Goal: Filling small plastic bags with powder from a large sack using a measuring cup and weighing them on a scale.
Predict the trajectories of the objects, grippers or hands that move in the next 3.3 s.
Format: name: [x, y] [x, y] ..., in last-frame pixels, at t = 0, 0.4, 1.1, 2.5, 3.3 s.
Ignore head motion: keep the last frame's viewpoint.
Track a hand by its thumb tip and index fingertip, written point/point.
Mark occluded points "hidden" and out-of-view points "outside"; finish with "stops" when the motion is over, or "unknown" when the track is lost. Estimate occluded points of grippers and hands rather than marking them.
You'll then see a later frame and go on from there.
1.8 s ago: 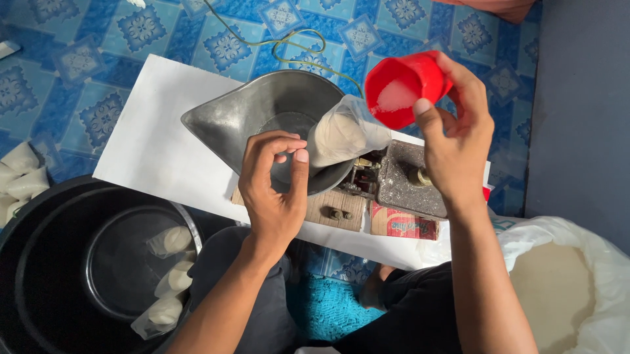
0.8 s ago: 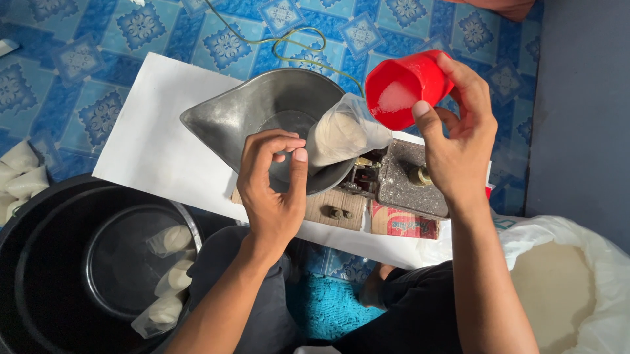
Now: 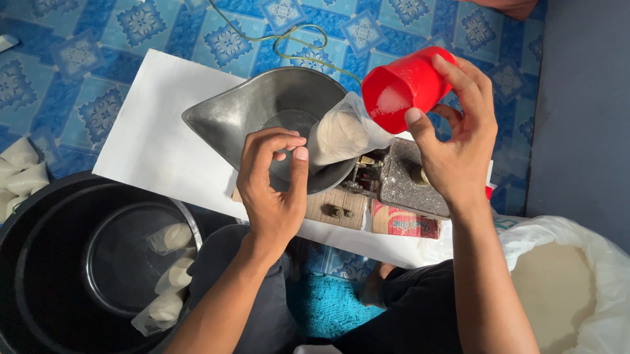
right hand: [411, 108]/[435, 62] [410, 109]/[435, 63] [401, 112]/[427, 64] [426, 102]/[446, 61] [423, 103]/[446, 62]

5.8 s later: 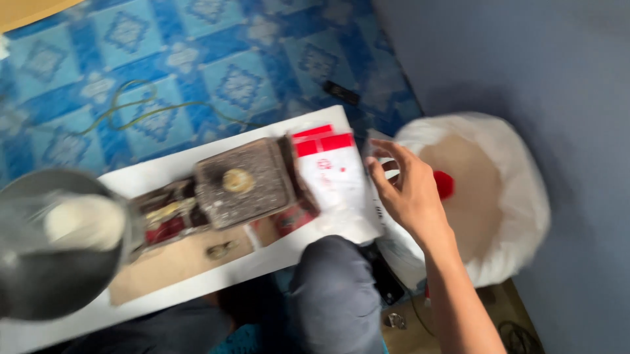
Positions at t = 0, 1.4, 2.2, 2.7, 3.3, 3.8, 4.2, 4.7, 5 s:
small clear bag filled with powder: [87, 222] [86, 220] [13, 240] outside outside outside [84, 346] stops
left hand: [19, 210]/[1, 191] outside outside outside outside outside outside outside outside
right hand: [370, 162]/[372, 144] [66, 183]/[83, 181] outside outside outside outside [51, 350]/[57, 348] [54, 344]/[54, 350] [56, 344]/[44, 352]

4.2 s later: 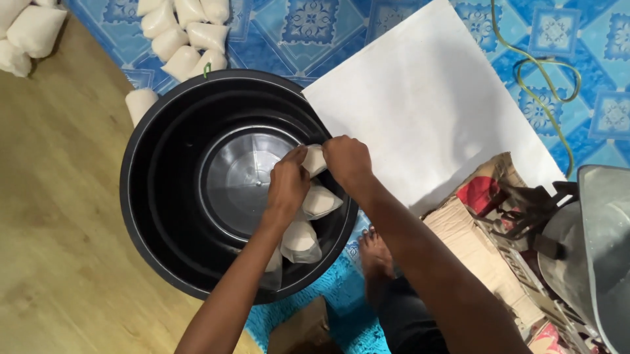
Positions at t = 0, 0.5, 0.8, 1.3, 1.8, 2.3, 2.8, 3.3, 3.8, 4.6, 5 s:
left hand: [302, 170]/[307, 150] [312, 164]/[316, 146] [316, 162]/[318, 147] [281, 154]/[278, 159] [341, 271]/[339, 254] outside outside outside outside outside outside
right hand: [333, 154]/[333, 156] [336, 151]/[331, 155] [339, 155]/[330, 148] [320, 137]/[331, 140] [473, 324]/[479, 283] outside outside outside outside outside outside

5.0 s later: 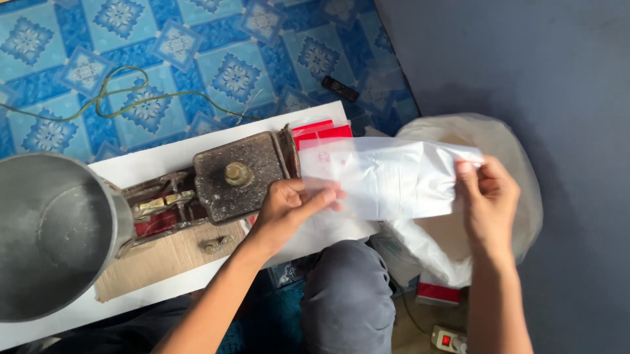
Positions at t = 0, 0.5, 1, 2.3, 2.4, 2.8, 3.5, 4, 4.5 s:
red plastic measuring cup: [436, 183] [436, 183] [436, 183] [436, 183] [434, 189] [432, 192] [423, 194] [468, 206] [516, 191]
small clear plastic bag: [392, 179] [396, 174] [433, 187] [486, 178] [492, 171] [473, 164] [471, 165] [460, 172] [458, 184]
left hand: [333, 195]/[341, 185] [406, 193]/[398, 195] [408, 182]/[424, 193] [464, 171]/[482, 161] [469, 167]/[487, 156] [453, 161]/[466, 150] [449, 162]/[462, 151] [440, 174]/[454, 159] [436, 186]/[443, 176]
right hand: [461, 160]/[457, 169] [408, 182]/[416, 187] [453, 199]/[452, 189] [464, 187]/[463, 179] [451, 197]/[454, 190] [428, 190]/[446, 176] [411, 201]/[420, 177] [481, 203]/[479, 196] [535, 186]/[532, 185]

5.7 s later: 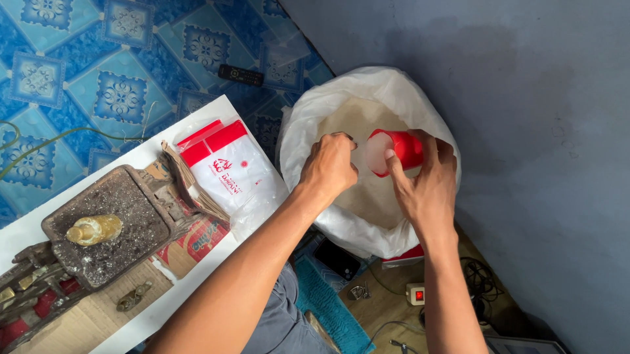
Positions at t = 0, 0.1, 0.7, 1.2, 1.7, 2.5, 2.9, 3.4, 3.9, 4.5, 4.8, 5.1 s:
red plastic measuring cup: [396, 151] [396, 151] [391, 153] [396, 148] [402, 141] [426, 133] [384, 173] [372, 173] stops
small clear plastic bag: [359, 159] [360, 159] [359, 159] [362, 157] [361, 156] [364, 148] [362, 147] [360, 146] [355, 144] [354, 153] [356, 159] [360, 163]
left hand: [344, 168]/[348, 151] [346, 166]/[349, 148] [346, 169]/[351, 148] [344, 165]/[353, 154] [356, 164]/[358, 142] [351, 158]/[353, 133] [348, 157]/[353, 132] [347, 158]/[351, 133] [341, 152]/[341, 135] [338, 154]/[337, 147] [331, 159]/[337, 152] [330, 166]/[337, 160]
right hand: [389, 147]/[413, 133] [388, 147]/[414, 132] [377, 155]/[405, 134] [370, 153]/[404, 130] [365, 151]/[403, 124] [409, 137]/[441, 120] [382, 164]/[389, 162] [396, 163]/[402, 153] [380, 158]/[381, 165] [371, 151]/[370, 170] [378, 155]/[378, 175] [384, 155]/[378, 174]

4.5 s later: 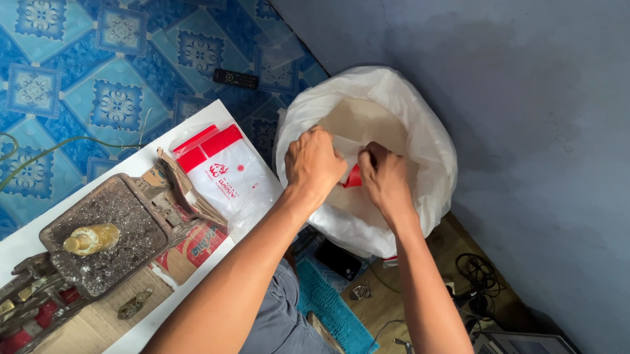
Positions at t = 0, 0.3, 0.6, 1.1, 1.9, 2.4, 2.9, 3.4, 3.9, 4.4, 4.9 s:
red plastic measuring cup: [353, 177] [353, 177] [353, 177] [353, 177] [372, 127] [362, 167] [367, 170] [422, 139] [397, 138] [394, 137] [395, 132]
small clear plastic bag: [348, 153] [350, 160] [354, 163] [359, 153] [360, 140] [357, 138] [358, 133] [358, 140] stops
left hand: [332, 155]/[331, 148] [325, 161]/[330, 153] [324, 168]/[330, 161] [333, 153]/[344, 137] [336, 154]/[342, 129] [338, 151]/[339, 126] [341, 143]/[341, 119] [344, 153]/[340, 127] [352, 161]/[345, 131] [354, 160]/[347, 129] [355, 160]/[350, 130]
right hand: [365, 152]/[364, 170] [371, 155]/[373, 175] [377, 155]/[372, 174] [382, 150]/[371, 171] [368, 157]/[366, 137] [362, 188]/[360, 159] [373, 175]/[380, 154] [419, 145]/[441, 130] [380, 146]/[415, 124] [375, 151]/[408, 120] [372, 149]/[406, 115]

